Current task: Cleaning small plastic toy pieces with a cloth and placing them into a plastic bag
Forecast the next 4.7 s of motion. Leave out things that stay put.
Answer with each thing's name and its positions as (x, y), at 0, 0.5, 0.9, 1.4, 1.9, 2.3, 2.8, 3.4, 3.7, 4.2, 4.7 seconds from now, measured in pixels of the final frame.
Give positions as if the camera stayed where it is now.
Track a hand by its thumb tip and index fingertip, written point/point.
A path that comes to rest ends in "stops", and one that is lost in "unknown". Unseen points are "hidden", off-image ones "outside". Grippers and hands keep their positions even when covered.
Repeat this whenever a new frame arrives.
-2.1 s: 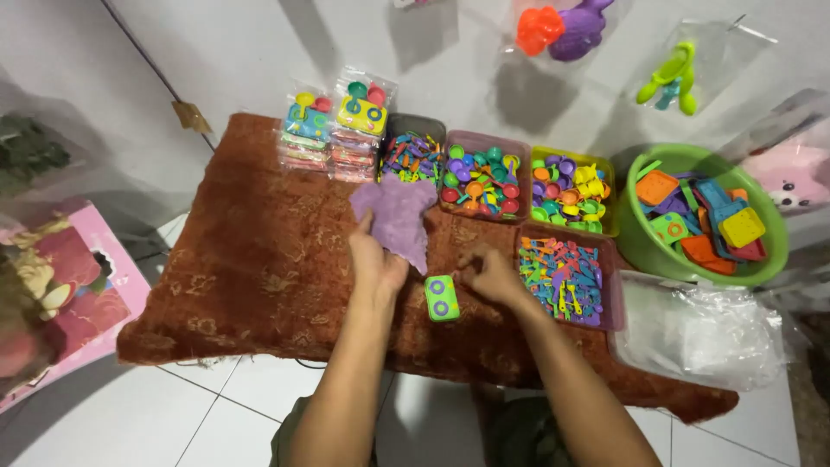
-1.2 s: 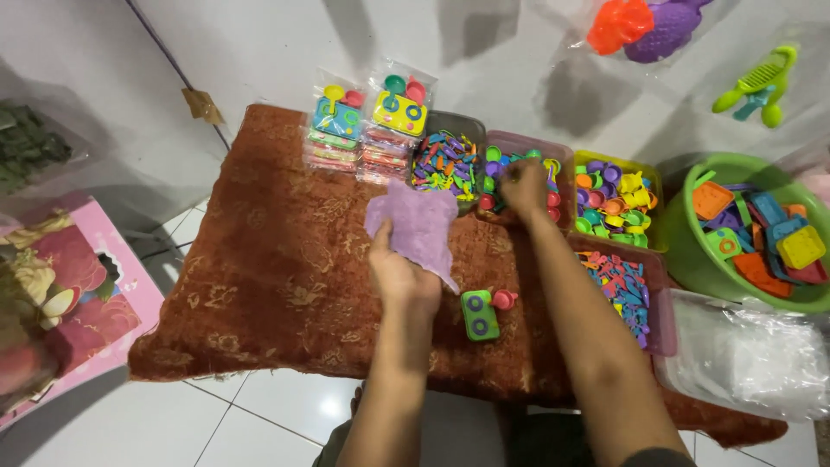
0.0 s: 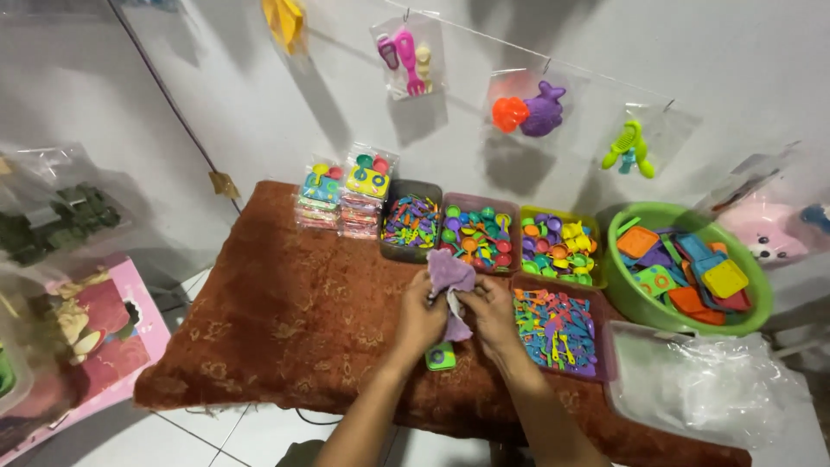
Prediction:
purple and white cloth: (451, 283) (456, 299) (462, 294) (516, 342) (459, 285) (461, 293) stops
left hand: (448, 296)/(457, 281) (425, 293)/(442, 269) (453, 295)/(444, 282) (501, 356)/(509, 346) (444, 290)/(449, 272) (445, 284)/(446, 267) (447, 303)/(461, 287) (449, 295)/(447, 278) stops
right hand: (459, 293)/(462, 280) (477, 281)/(483, 270) (468, 295)/(475, 277) (310, 429)/(301, 387) (470, 308)/(465, 303) (459, 309)/(458, 290) (473, 294)/(475, 284) (468, 290)/(468, 279) (463, 294)/(467, 288) (459, 295)/(465, 284) (462, 304)/(467, 286)

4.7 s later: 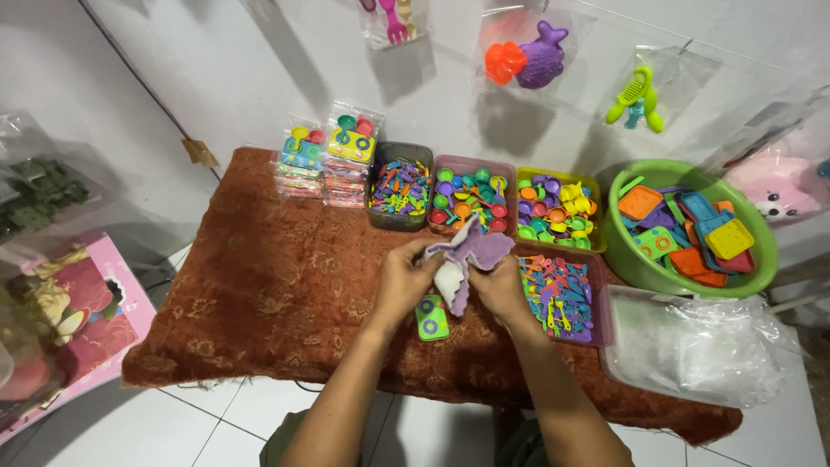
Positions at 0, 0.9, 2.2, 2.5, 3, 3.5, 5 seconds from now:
purple and white cloth: (463, 261) (463, 259) (460, 255) (460, 256) (461, 257) (459, 255) (446, 265)
left hand: (446, 260)/(447, 245) (436, 253)/(442, 241) (434, 248)/(438, 241) (437, 256)/(444, 243) stops
right hand: (459, 268)/(464, 250) (460, 261)/(459, 251) (468, 259)/(459, 262) (460, 268)/(455, 252) (466, 261)/(462, 269) (460, 267)/(456, 255) (456, 265)/(453, 251)

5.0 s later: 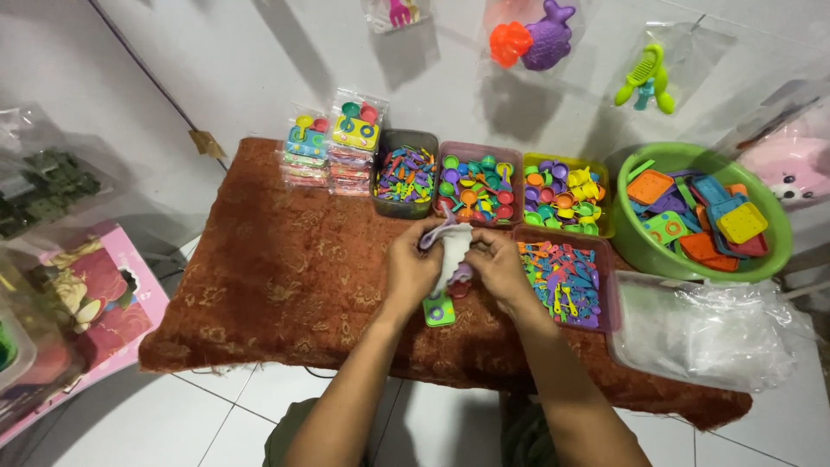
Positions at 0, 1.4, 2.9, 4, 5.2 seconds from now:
purple and white cloth: (451, 253) (423, 253) (385, 245) (447, 270) (451, 264)
small orange toy utensil: hidden hidden (409, 213) (452, 261) (450, 253)
left hand: (441, 248)/(445, 225) (398, 237)/(406, 234) (373, 238)/(375, 233) (439, 246)/(448, 253) (437, 249)/(445, 253)
right hand: (461, 253)/(458, 239) (443, 259)/(441, 257) (411, 210)/(413, 206) (456, 262)/(448, 257) (461, 263)/(453, 265)

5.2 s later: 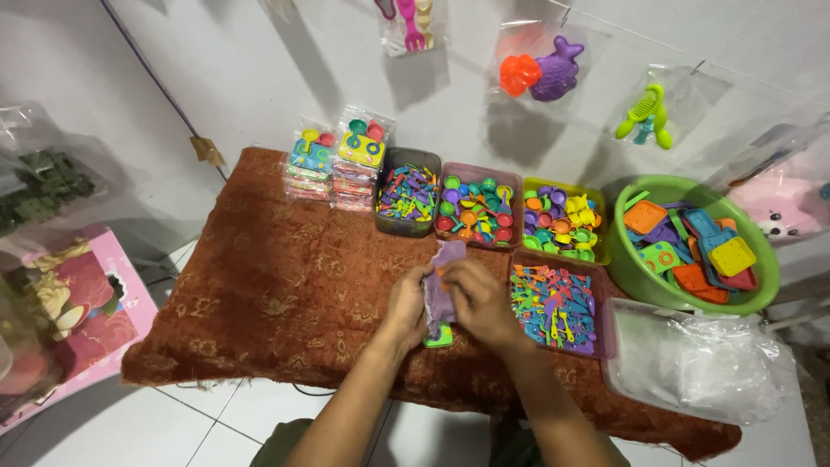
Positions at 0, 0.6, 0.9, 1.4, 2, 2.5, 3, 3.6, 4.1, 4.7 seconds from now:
small orange toy utensil: (441, 272) (454, 267) (450, 270) (446, 272) (441, 274) (447, 268) (448, 266) (449, 264) (435, 264) (451, 257)
left hand: (428, 268)/(435, 272) (429, 263)/(436, 269) (429, 263)/(435, 269) (424, 264)/(432, 270) (422, 266)/(431, 271) (425, 263)/(436, 264) (428, 269)/(442, 264) (442, 262)/(438, 257) (444, 270)/(436, 260) (459, 283)/(449, 259)
right hand: (451, 283)/(443, 285) (460, 276)/(455, 279) (457, 281)/(450, 280) (440, 291)/(430, 279) (446, 284)/(439, 283) (456, 279)/(448, 278) (443, 288)/(432, 288) (477, 253)/(475, 262) (448, 284)/(450, 278) (467, 264)/(464, 263)

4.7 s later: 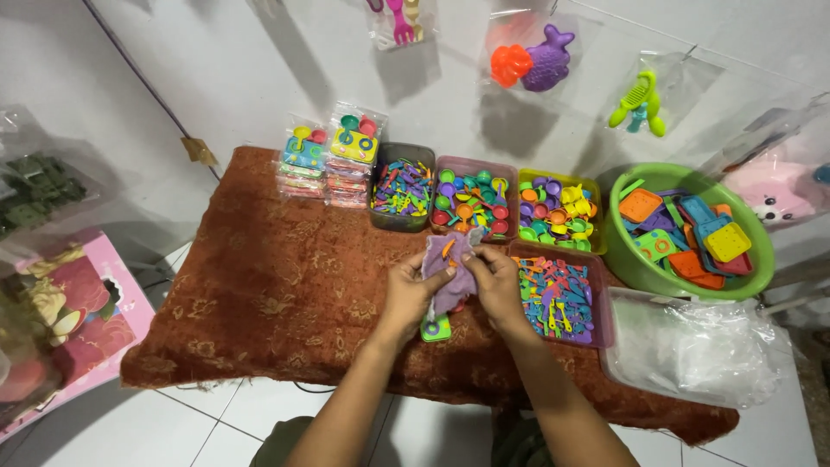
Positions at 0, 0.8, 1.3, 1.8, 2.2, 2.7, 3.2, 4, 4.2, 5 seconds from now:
small orange toy utensil: (447, 250) (447, 255) (448, 270) (458, 273) (458, 277) (453, 279) (454, 277) (442, 260) (434, 271) hidden
left hand: (456, 276)/(446, 253) (461, 278)/(449, 264) (447, 267)/(455, 263) (457, 266)/(459, 264) (455, 265)/(451, 257) (451, 266)/(446, 256) (449, 261)/(447, 254) (429, 250)/(432, 244) (429, 250)/(441, 243) (433, 256)/(443, 255)
right hand: (464, 257)/(461, 256) (459, 265)/(457, 272) (456, 265)/(450, 261) (463, 265)/(458, 264) (462, 264)/(454, 264) (459, 267)/(452, 265) (460, 264)/(451, 269) (467, 257)/(469, 237) (441, 271)/(430, 263) (459, 262)/(450, 260)

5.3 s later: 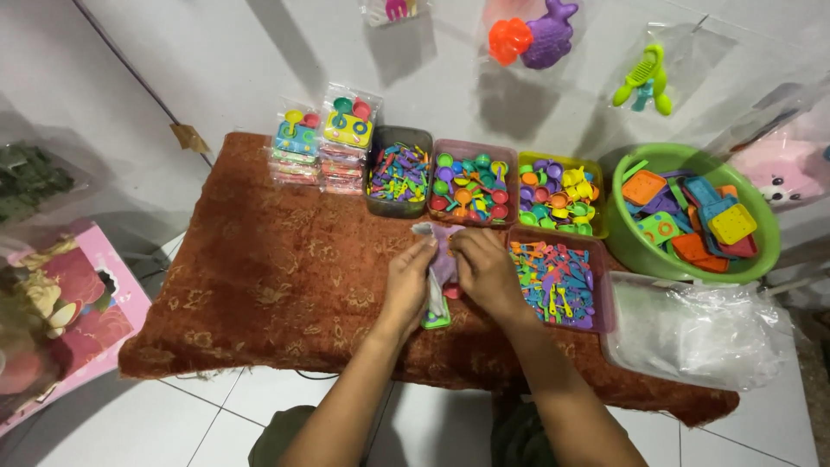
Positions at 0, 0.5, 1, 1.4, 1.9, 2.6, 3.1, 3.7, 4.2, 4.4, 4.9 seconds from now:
purple and white cloth: (440, 261) (439, 260) (435, 267) (436, 268) (388, 238) (370, 232) (365, 231) (346, 228) (346, 228) (359, 228) (431, 302)
small orange toy utensil: hidden hidden hidden hidden (444, 279) (428, 275) (428, 275) (428, 275) (428, 275) (428, 275) hidden
small pink toy utensil: hidden hidden hidden hidden hidden hidden hidden hidden (389, 169) (403, 169) (425, 320)
left hand: (432, 244)/(438, 237) (432, 248)/(436, 237) (428, 246)/(439, 242) (431, 248)/(441, 246) (368, 228)/(366, 223) (353, 233)/(351, 236) (342, 237)/(347, 244) (329, 228)/(336, 234) (329, 230)/(334, 234) (340, 225)/(346, 230) (415, 305)/(428, 306)
right hand: (458, 249)/(449, 248) (447, 264)/(437, 263) (439, 265)/(432, 263) (440, 258)/(435, 260) (456, 268)/(455, 260) (410, 188)/(408, 188) (413, 163)/(419, 167) (405, 185)/(406, 173) (393, 173)/(392, 172) (407, 169)/(408, 171) (434, 337)/(430, 331)

